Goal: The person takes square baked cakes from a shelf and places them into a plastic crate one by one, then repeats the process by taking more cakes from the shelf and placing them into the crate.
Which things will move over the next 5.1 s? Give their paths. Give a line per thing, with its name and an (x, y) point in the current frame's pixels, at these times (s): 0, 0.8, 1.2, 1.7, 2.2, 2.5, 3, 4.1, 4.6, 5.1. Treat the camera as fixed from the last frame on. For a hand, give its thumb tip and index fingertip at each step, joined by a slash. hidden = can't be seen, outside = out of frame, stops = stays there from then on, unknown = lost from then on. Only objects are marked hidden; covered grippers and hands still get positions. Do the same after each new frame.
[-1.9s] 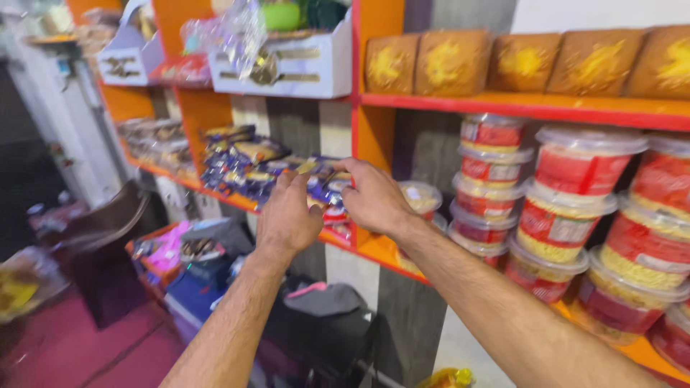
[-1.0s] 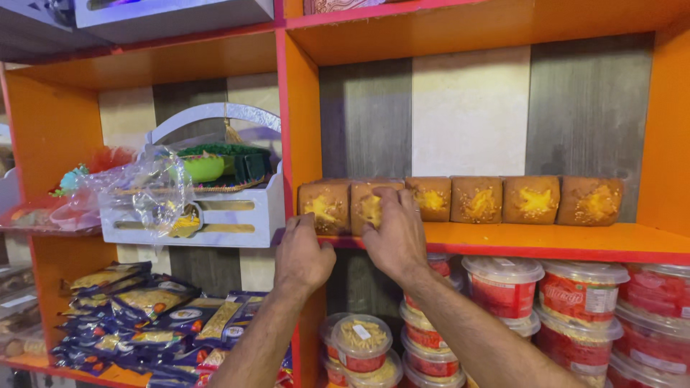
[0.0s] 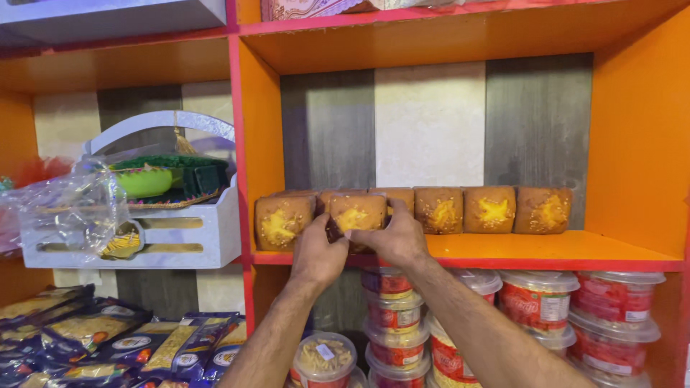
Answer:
square baked cake: (357, 218) (382, 217) (380, 220) (381, 241) (301, 292) (181, 363) outside outside outside outside
left hand: (348, 239)/(334, 214) (380, 219)/(354, 206) (369, 216)/(359, 212) (359, 207)/(350, 211) (268, 267)/(271, 272) (135, 343)/(140, 345) outside outside outside outside
right hand: (348, 235)/(388, 199) (400, 213)/(408, 205) (399, 209)/(394, 197) (401, 221)/(394, 226) (317, 246)/(317, 251) (213, 326)/(232, 339) outside outside outside outside

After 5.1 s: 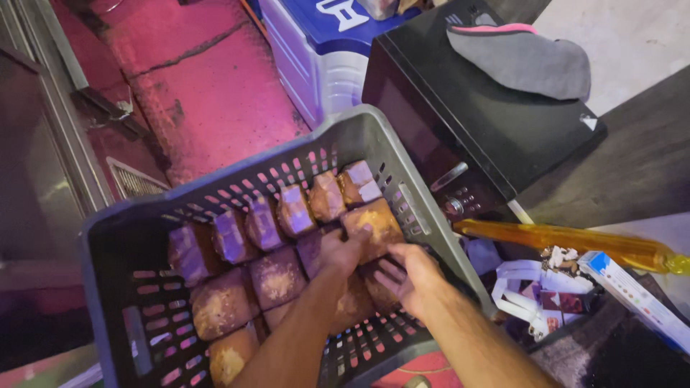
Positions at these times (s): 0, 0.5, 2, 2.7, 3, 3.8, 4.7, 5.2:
left hand: (371, 228)/(360, 232) (361, 238)/(357, 230) (411, 161)/(402, 150) unknown
right hand: (392, 250)/(391, 244) (395, 252)/(393, 242) (499, 192)/(491, 146) unknown

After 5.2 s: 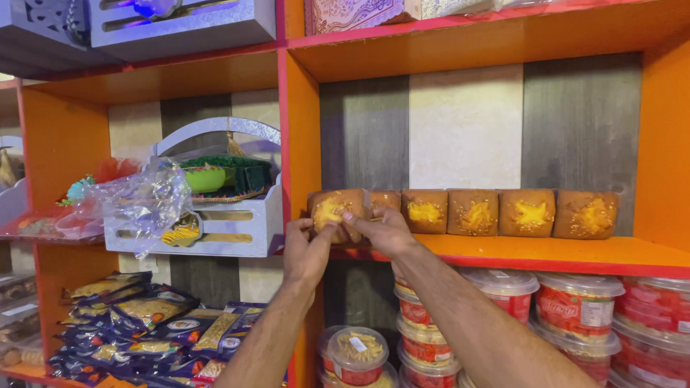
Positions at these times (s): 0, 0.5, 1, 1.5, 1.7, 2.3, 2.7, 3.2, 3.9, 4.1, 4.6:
square baked cake: (336, 216) (382, 218) (385, 223) (403, 231) (399, 238) (275, 299) outside outside outside outside outside
left hand: (337, 227)/(313, 221) (372, 212)/(352, 227) (373, 209)/(353, 215) (395, 203)/(366, 204) (387, 206)/(351, 209) (276, 287)/(231, 267) outside/(58, 379) outside outside outside outside
right hand: (335, 213)/(352, 218) (395, 203)/(398, 221) (398, 207)/(399, 211) (407, 222)/(411, 228) (396, 221)/(402, 233) (285, 271)/(291, 271) outside/(149, 374) outside outside outside outside

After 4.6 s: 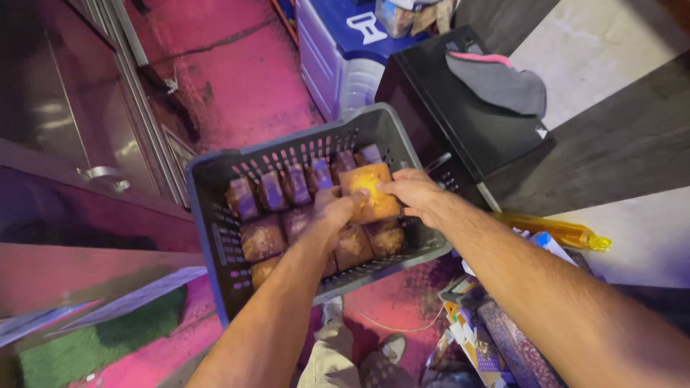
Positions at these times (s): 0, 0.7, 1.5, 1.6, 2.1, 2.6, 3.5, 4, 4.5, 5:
square baked cake: (369, 193) (383, 236) (389, 238) stops
left hand: (372, 192)/(361, 190) (388, 243)/(375, 234) (391, 248)/(384, 242) (396, 246)/(390, 236) (392, 254)/(382, 235) (388, 258)/(383, 239) (352, 249)/(359, 245) (351, 230)/(345, 231) (369, 213)/(371, 202) (450, 144)/(436, 121)
right hand: (373, 184)/(389, 178) (387, 233)/(389, 235) (392, 235)/(394, 236) (396, 234)/(397, 241) (398, 234)/(404, 238) (397, 239)/(398, 248) (398, 237)/(397, 243) (412, 226)/(410, 227) (450, 222)/(442, 212) (613, 191)/(580, 140)

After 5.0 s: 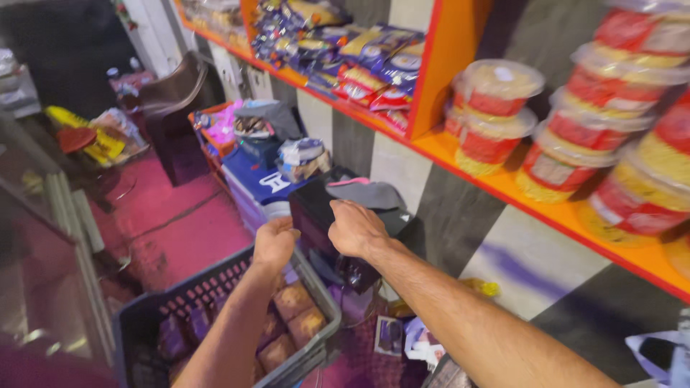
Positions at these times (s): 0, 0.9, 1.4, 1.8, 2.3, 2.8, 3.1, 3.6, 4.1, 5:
left hand: (298, 233)/(293, 223) (429, 41)/(430, 16) outside outside outside outside outside outside outside outside
right hand: (341, 225)/(333, 207) (472, 45)/(477, 7) outside outside outside outside outside outside outside outside

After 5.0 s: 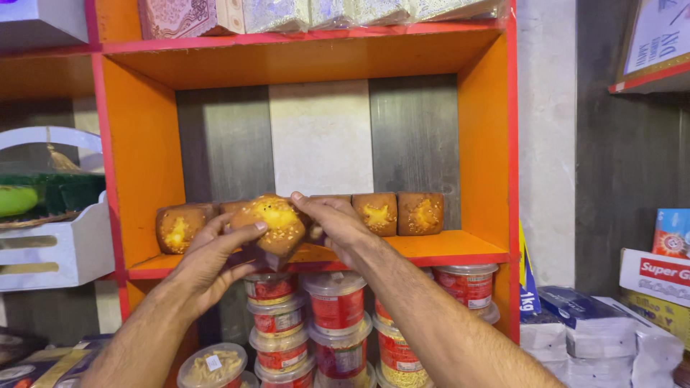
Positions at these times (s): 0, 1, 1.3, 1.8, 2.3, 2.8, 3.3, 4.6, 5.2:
square baked cake: (271, 228) (161, 276) (69, 328) outside outside hidden outside outside outside
left hand: (270, 221)/(246, 208) (186, 293)/(127, 266) (103, 330)/(54, 323) outside outside unknown
right hand: (292, 198)/(295, 212) (179, 261)/(194, 253) (98, 308)/(130, 271) outside outside outside unknown

